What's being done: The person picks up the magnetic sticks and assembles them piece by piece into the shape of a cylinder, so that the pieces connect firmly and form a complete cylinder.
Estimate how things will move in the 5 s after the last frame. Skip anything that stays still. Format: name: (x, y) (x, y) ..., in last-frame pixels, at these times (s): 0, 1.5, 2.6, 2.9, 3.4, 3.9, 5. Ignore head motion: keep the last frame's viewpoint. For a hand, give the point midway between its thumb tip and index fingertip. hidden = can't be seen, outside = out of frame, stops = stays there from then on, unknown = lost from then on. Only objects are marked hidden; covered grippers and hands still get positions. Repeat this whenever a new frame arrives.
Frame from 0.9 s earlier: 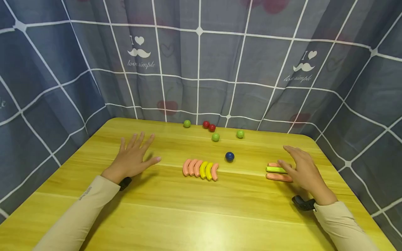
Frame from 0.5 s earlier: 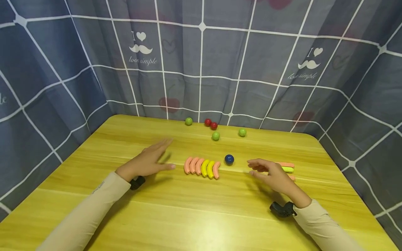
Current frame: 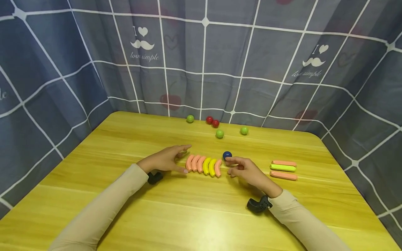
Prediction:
blue magnetic ball: (227, 155) (227, 155) (227, 155) (227, 155) (190, 141) (202, 143) (225, 152)
curved pink magnetic stick: (217, 168) (204, 166) (205, 166) (205, 166) (205, 166) (205, 166) (213, 165)
curved yellow magnetic stick: (212, 167) (199, 166) stops
curved yellow magnetic stick: (205, 166) (193, 165) stops
bunch of three curved pink sticks: (195, 164) (182, 164) (184, 158) stops
left hand: (187, 160) (178, 164) (186, 158) (194, 168) (196, 169) (202, 161) (216, 157)
right hand: (226, 166) (203, 167) (200, 142) (188, 141) (187, 143) (200, 144) (222, 154)

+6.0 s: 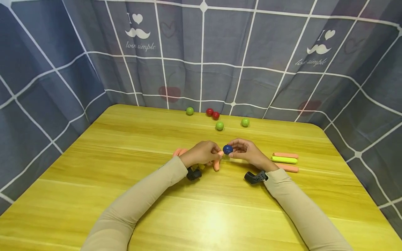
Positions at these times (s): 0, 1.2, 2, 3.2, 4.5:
blue magnetic ball: (227, 149) (221, 144) (218, 162) stops
curved pink magnetic stick: (217, 161) (226, 159) (230, 162) (232, 165) (234, 166)
green magnetic ball: (245, 122) (245, 122) (245, 122) (242, 129) (241, 154)
left hand: (221, 156) (220, 147) (220, 163) stops
right hand: (228, 151) (230, 163) (234, 152) (239, 130) (240, 157)

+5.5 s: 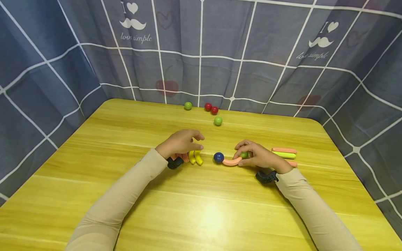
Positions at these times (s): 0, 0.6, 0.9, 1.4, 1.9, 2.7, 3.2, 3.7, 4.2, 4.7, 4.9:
blue magnetic ball: (219, 158) (219, 158) (219, 158) (226, 168) (225, 160) (218, 156) (216, 157) (213, 155) (213, 157) (212, 159) (212, 161)
curved yellow magnetic stick: (198, 158) (200, 154) (203, 155) (208, 154) (212, 144) (212, 143) (217, 145) (218, 144) (218, 145) stops
green magnetic ball: (244, 155) (238, 149) (238, 148) (237, 148) (241, 142) (241, 147) (240, 153) (237, 155) stops
green magnetic ball: (218, 121) (218, 121) (218, 121) (218, 121) (218, 121) (218, 121) (218, 121) (218, 121) (218, 121) (224, 125) (224, 132)
left hand: (203, 145) (202, 157) (206, 158) (211, 158) (212, 142) (213, 144) (215, 145) (216, 152) stops
right hand: (236, 163) (241, 143) (237, 147) (236, 150) (237, 147) (237, 152) (237, 155) (236, 152) (225, 122) (220, 128) (221, 133)

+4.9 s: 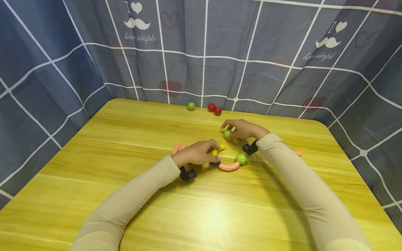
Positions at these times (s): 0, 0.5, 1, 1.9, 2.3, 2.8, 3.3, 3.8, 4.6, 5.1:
blue magnetic ball: (215, 162) (215, 161) (217, 161) (222, 162) (222, 162) (222, 162) (239, 167) (252, 167) (256, 168) (256, 168)
curved pink magnetic stick: (229, 167) (229, 167) (229, 167) (236, 165) (236, 165) (234, 166) (245, 162) (246, 154) stops
curved yellow magnetic stick: (219, 149) (221, 148) (221, 145) (217, 149) (217, 150) (217, 150) (225, 160) (236, 171) (243, 175) (243, 175)
curved yellow magnetic stick: hidden hidden hidden hidden hidden (193, 155) (193, 153) (202, 152) (216, 154) (218, 152)
green magnetic ball: (241, 159) (241, 159) (241, 159) (243, 154) (244, 153) (244, 153) (244, 146) (237, 147) (235, 150) (234, 151)
green magnetic ball: (228, 134) (231, 141) (230, 141) (226, 142) (226, 142) (226, 142) (223, 147) (224, 160) (228, 167) (228, 167)
left hand: (220, 154) (219, 149) (219, 149) (221, 162) (210, 152) (178, 139) (194, 153) (207, 153) (209, 160) (221, 147)
right hand: (225, 134) (230, 142) (230, 142) (227, 142) (237, 140) (236, 166) (242, 160) (245, 154) stops

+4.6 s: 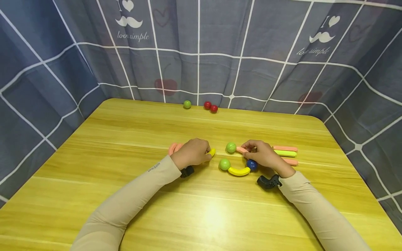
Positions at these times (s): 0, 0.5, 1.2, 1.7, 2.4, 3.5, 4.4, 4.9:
blue magnetic ball: (252, 165) (252, 165) (251, 166) (251, 166) hidden (251, 168) (239, 161) (240, 162)
curved yellow magnetic stick: (239, 172) (239, 172) (238, 173) (238, 173) hidden (238, 177) (225, 167) (226, 168)
curved yellow magnetic stick: (212, 152) (214, 150) (218, 148) (219, 153) (220, 154) (223, 153) (216, 145) (217, 145)
green magnetic ball: (231, 148) (230, 148) (231, 148) (230, 148) (231, 149) (232, 149) (225, 142) (226, 142)
green magnetic ball: (224, 165) (224, 164) (224, 165) (224, 166) (225, 167) (224, 170) (212, 158) (212, 158)
straight pink magnetic stick: (290, 162) (290, 162) (290, 162) (290, 162) (290, 162) (290, 162) (290, 162) (282, 161)
left hand: (205, 158) (217, 145) (219, 145) (221, 150) (219, 152) (223, 157) (212, 158) (213, 160)
right hand: (241, 153) (240, 152) (240, 154) (239, 153) (229, 171) (244, 152) (239, 151) (279, 159)

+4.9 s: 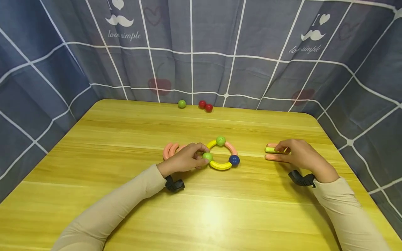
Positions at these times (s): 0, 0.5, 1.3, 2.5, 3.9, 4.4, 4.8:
blue magnetic ball: (234, 160) (234, 160) (234, 160) (234, 160) (227, 171) stops
curved pink magnetic stick: (232, 148) (232, 148) (232, 148) (232, 148) (237, 163) stops
curved yellow magnetic stick: (220, 166) (220, 166) (220, 166) (220, 166) (212, 166) (216, 169) (216, 167)
curved yellow magnetic stick: (211, 144) (211, 144) (211, 144) (211, 144) (218, 146) (221, 146) (222, 145)
green magnetic ball: (220, 141) (220, 141) (220, 141) (220, 141) (230, 147) (233, 148) (234, 147)
green magnetic ball: (207, 158) (207, 158) (208, 158) (208, 158) (207, 152) (210, 153) (211, 150)
straight pink magnetic stick: (276, 158) (271, 159) (248, 148) (239, 147) (233, 158) stops
straight lime magnetic stick: (271, 150) (271, 150) (271, 150) (271, 150) (274, 152) (271, 149) (264, 145)
left hand: (208, 159) (208, 159) (208, 160) (208, 160) (207, 151) (215, 161) (215, 170)
right hand: (273, 157) (274, 164) (245, 153) (237, 152) (278, 155) (272, 152) (263, 148)

